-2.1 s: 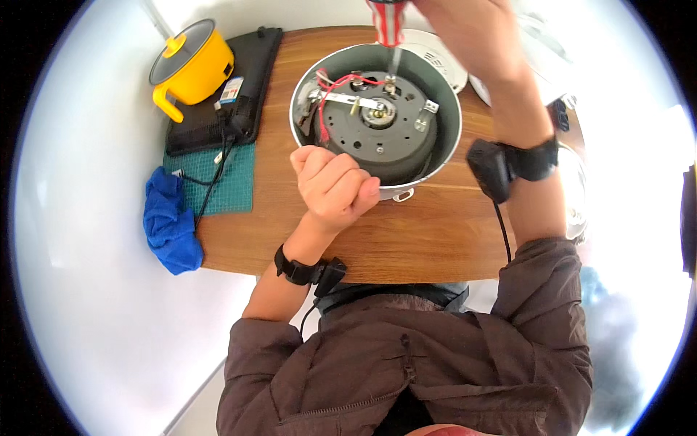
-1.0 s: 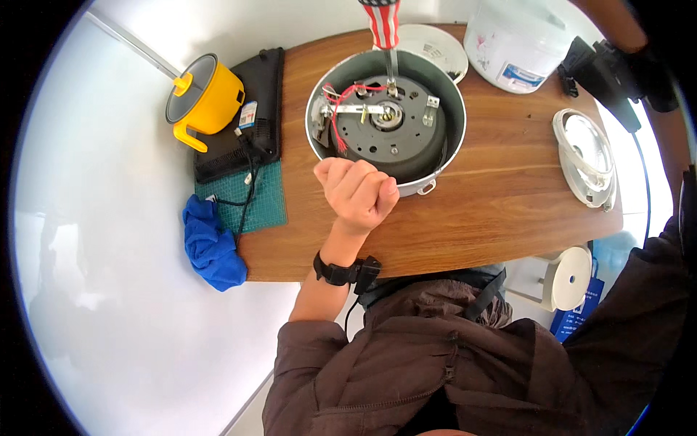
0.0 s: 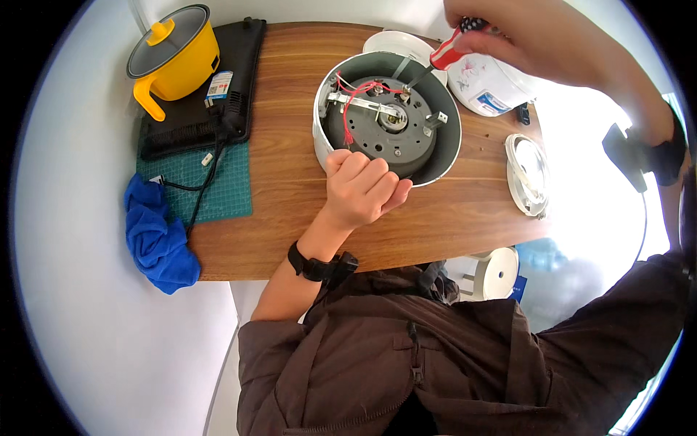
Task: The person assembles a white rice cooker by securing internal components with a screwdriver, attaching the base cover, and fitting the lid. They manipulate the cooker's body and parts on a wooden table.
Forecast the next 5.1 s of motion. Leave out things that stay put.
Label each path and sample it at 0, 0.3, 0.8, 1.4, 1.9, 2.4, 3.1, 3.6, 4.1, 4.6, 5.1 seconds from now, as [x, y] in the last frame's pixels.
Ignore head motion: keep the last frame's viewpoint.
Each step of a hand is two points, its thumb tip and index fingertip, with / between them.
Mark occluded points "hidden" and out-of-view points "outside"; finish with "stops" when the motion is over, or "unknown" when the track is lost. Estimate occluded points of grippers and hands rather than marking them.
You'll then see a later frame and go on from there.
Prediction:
red and white screwdriver: [446, 53] [449, 52] [450, 57] [449, 68] [452, 65] [468, 75] [466, 75] [465, 66] [472, 69] [450, 49] [433, 47]
open white rice cooker body: [387, 119] [386, 119] [389, 120] [383, 119] [385, 120] [392, 124] [391, 123] [387, 122] [366, 126] stops
left hand: [405, 176]/[386, 189] [406, 175]/[384, 189] [409, 177]/[386, 189] [405, 176]/[383, 188] [408, 178]/[386, 190] [418, 182]/[394, 191] [416, 182]/[392, 191] [409, 180]/[386, 190] [416, 123]/[419, 104] [375, 73]/[384, 74] [374, 73]/[377, 72]
right hand: [470, 45]/[495, 41] [465, 52]/[472, 35] [468, 49]/[484, 41] [484, 87]/[487, 61] [467, 66]/[474, 59] [489, 65]/[492, 73] [506, 82]/[497, 72] [491, 76]/[478, 38] [503, 60]/[501, 35] [473, 40]/[467, 14] [432, 33]/outside

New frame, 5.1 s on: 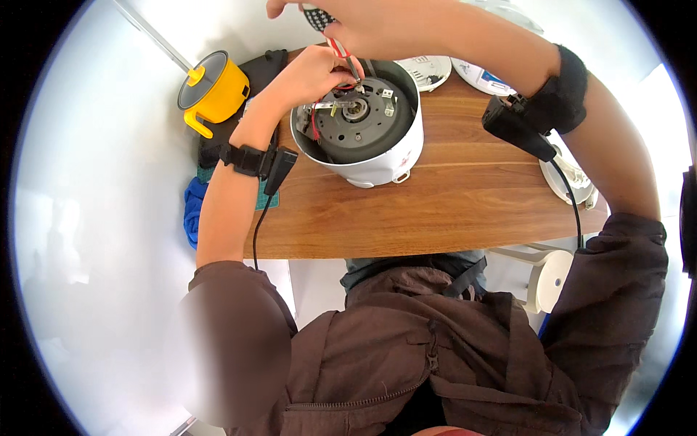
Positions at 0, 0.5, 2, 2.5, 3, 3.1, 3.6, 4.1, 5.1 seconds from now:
red and white screwdriver: [338, 45] [434, 16] [555, 164] [561, 167] [558, 169] [559, 167] [546, 159] [574, 92] [532, 54]
small dark screw: [509, 118] [509, 118] [509, 118] hidden hidden hidden [537, 130] [498, 62] [446, 32]
left hand: [353, 77]/[358, 76] [346, 79]/[345, 80] [473, 128]/[475, 125] [519, 117]/[521, 112] [503, 114]/[503, 114] [505, 115]/[504, 113] [526, 129]/[531, 122] [483, 72]/[484, 57] [442, 46]/[433, 31]
right hand: [329, 35]/[287, 13] [497, 12]/outside [584, 143]/[583, 127] [589, 147]/[590, 134] [587, 146]/[587, 134] [586, 146]/[586, 133] [583, 145]/[576, 131] [623, 89]/[605, 80] [586, 60]/[568, 37]

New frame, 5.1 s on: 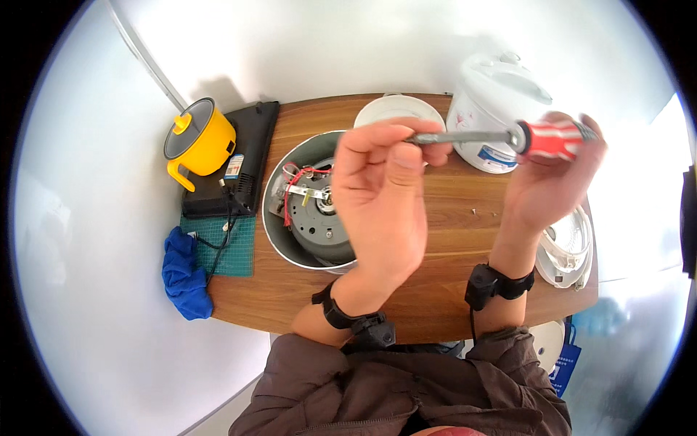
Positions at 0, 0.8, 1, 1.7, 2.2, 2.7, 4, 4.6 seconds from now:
red and white screwdriver: [534, 138] [421, 125] [401, 109] [392, 107] [373, 114] [332, 137] [313, 163] [321, 154]
small dark screw: [414, 140] [348, 145] [344, 146] [356, 159] [349, 162] [351, 168] hidden hidden
left hand: [410, 154]/[402, 130] [335, 148]/[336, 144] [333, 147]/[335, 145] [346, 157]/[347, 156] [340, 159]/[342, 157] [343, 160]/[345, 157] [342, 156]/[347, 154] [338, 158]/[343, 156]
right hand: [599, 147]/[580, 114] [453, 100]/[468, 85] [417, 75]/[429, 59] [394, 60]/[417, 48] [371, 66]/[395, 48] [307, 112]/[318, 64] [317, 153]/[309, 120] [314, 137]/[310, 102]

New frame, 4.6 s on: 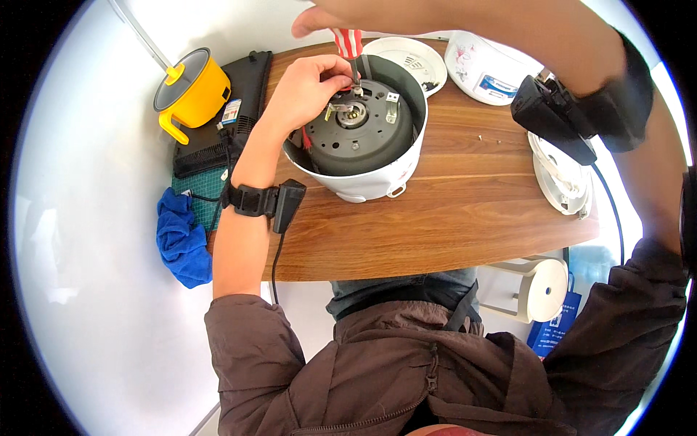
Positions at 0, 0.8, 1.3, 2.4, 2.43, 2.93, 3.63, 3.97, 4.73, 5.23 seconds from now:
red and white screwdriver: [348, 44] [349, 42] [370, 36] [383, 51] [386, 53] [384, 53] [380, 45] [371, 49] [520, 143] [478, 164]
left hand: [345, 80]/[349, 80] [352, 80]/[357, 78] [363, 78]/[366, 74] [352, 81]/[356, 76] [352, 81]/[356, 76] [351, 78]/[356, 75] [354, 82]/[363, 78] [357, 82]/[367, 79] [351, 100]/[368, 72] [335, 112]/[347, 78]
right hand: [347, 21]/[336, 2] [329, 13]/outside [377, 12]/outside [377, 36]/[358, 7] [385, 39]/[372, 13] [375, 19]/[373, 12] [367, 1]/[383, 5] outside [552, 142]/[529, 146] [482, 177]/[491, 166]

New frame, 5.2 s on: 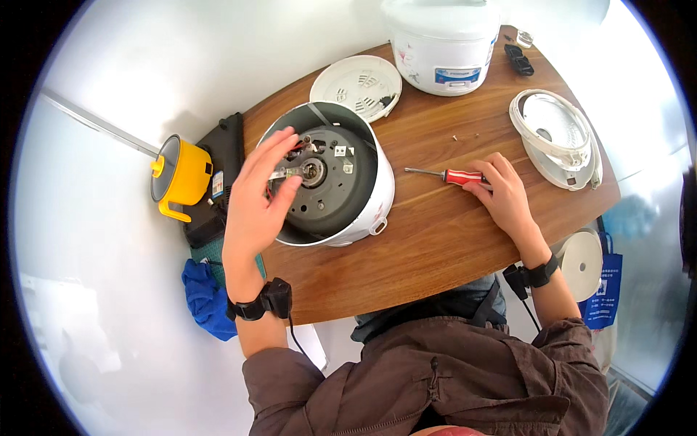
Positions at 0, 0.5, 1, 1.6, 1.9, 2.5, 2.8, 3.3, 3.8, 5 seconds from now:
red and white screwdriver: [455, 177] [437, 191] stops
open white rice cooker body: [326, 174] [316, 176] [319, 179] [332, 221] stops
round white vented base cover: [356, 88] [356, 88] [332, 83] [273, 83] [268, 175] [257, 174] [253, 189] [197, 199] [255, 139] [222, 157]
left hand: [293, 178]/[293, 142] [223, 192]/[227, 162] [237, 196]/[251, 157] [224, 200]/[239, 158] [215, 217]/[230, 155] [209, 232]/[209, 164] [182, 224]/[198, 174] [183, 205]/[207, 162] [211, 176]/[227, 150] [275, 244]/[264, 188]
right hand: [470, 182]/[477, 166] [425, 152]/[423, 131] [380, 95]/[379, 89] [393, 71]/[371, 68] [389, 111]/[363, 120] [361, 97]/[332, 94] [289, 110]/[270, 137] [200, 134]/[201, 122] [276, 182]/[265, 159] [349, 156]/[317, 134]

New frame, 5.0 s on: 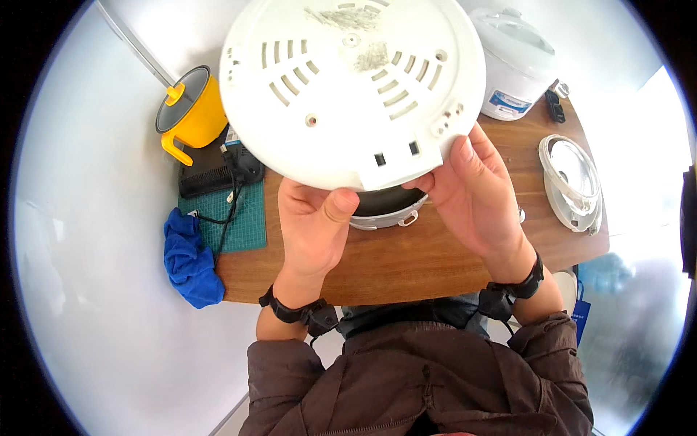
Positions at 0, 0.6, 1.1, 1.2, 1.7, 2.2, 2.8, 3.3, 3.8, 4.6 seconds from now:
round white vented base cover: [352, 74] [362, 104] [356, 86] [358, 96] [368, 78] [421, 137] [447, 178] [453, 169] [420, 138] [458, 165]
left hand: [345, 202]/[339, 137] [338, 178]/[347, 118] [373, 161]/[313, 151] [351, 127]/[319, 128] [325, 86]/[272, 52] [341, 108]/[333, 79] [353, 138]/[353, 100] [365, 140]/[365, 102] [312, 115]/[326, 89] [355, 171]/[357, 127]
right hand: [460, 136]/[423, 104] [458, 120]/[416, 102] [501, 107]/[445, 92] [496, 107]/[440, 96] [509, 110]/[445, 73] [556, 218]/[548, 133] [555, 281]/[544, 184] [561, 249]/[557, 173] [534, 210]/[531, 139] [579, 200]/[564, 124]

